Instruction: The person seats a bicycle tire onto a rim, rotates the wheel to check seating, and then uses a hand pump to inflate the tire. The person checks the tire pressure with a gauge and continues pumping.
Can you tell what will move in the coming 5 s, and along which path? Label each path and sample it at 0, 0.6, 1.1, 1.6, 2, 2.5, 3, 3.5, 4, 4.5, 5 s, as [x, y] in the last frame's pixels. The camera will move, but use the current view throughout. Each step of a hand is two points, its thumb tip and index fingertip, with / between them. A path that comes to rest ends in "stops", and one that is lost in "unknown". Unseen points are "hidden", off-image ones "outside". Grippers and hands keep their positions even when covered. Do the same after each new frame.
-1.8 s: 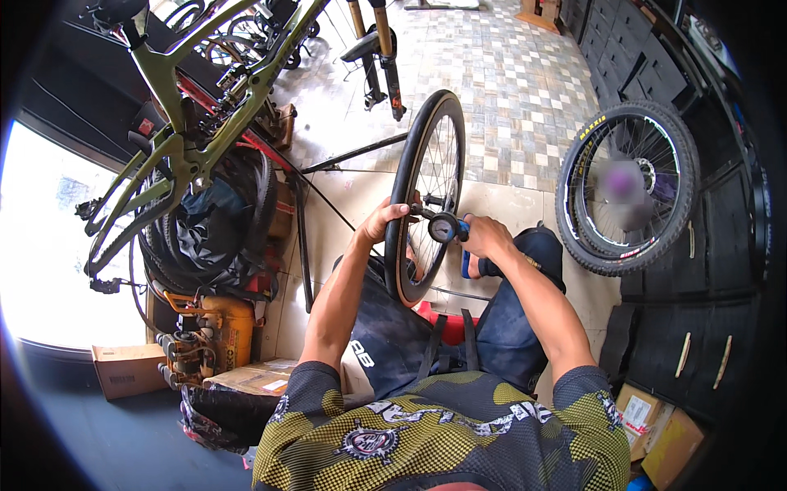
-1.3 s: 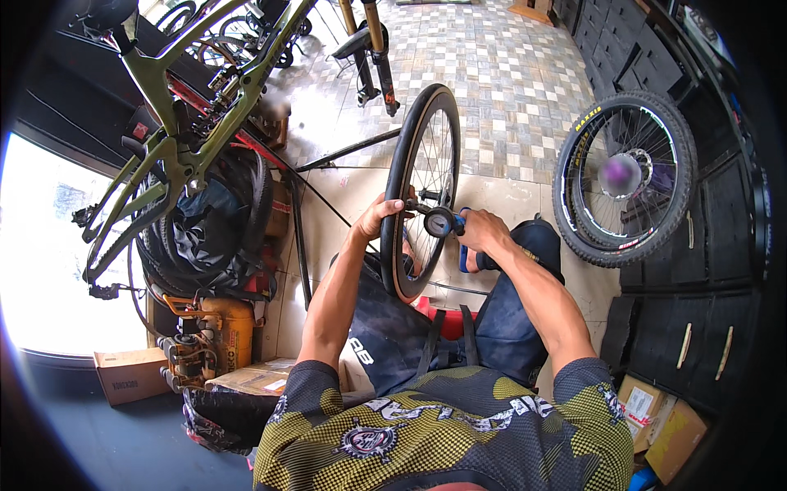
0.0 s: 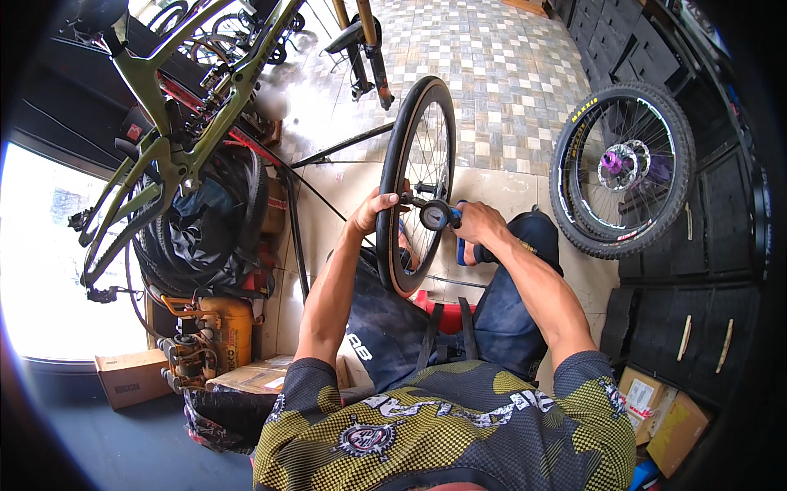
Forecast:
black road bicycle wheel with tan sidewall: [418, 187] [417, 187] [421, 180] [406, 167] [416, 152] [426, 149] [437, 159] [431, 160] stops
tire inflator with round pressure gauge: [435, 215] [436, 215] [456, 210] [555, 199] [539, 235] [546, 230] [552, 212] stops
left hand: [394, 198]/[409, 185] [394, 199]/[409, 186] [405, 177]/[395, 156] [365, 136]/[350, 134] [348, 110]/[344, 120] [397, 113]/[371, 125] [421, 127]/[396, 132] [415, 126]/[393, 134] stops
right hand: [459, 225]/[462, 222] [457, 225]/[462, 220] [476, 227]/[483, 217] [552, 218]/[566, 202] [535, 273]/[546, 270] [557, 232]/[560, 230] [421, 166]/[414, 159] [407, 165]/[409, 160] [406, 163]/[409, 151] stops

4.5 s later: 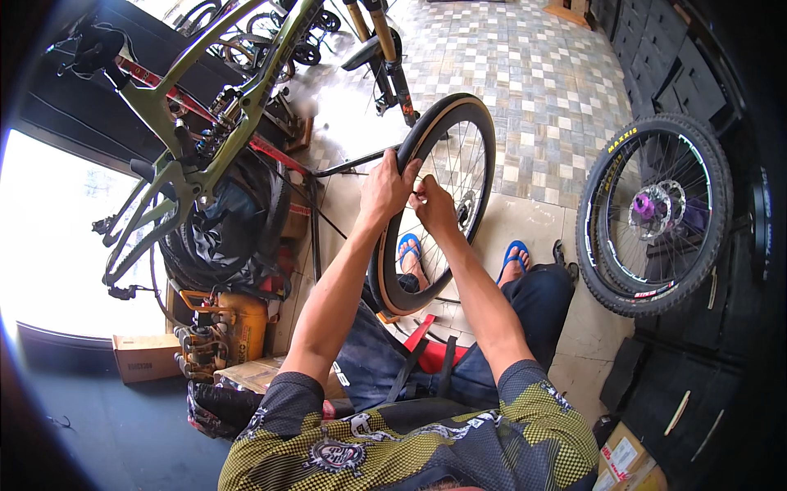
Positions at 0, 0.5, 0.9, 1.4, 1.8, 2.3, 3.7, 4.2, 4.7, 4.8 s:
right hand: [410, 196]/[418, 184] [411, 193]/[415, 189] [433, 191]/[432, 188] [418, 198]/[426, 187] stops

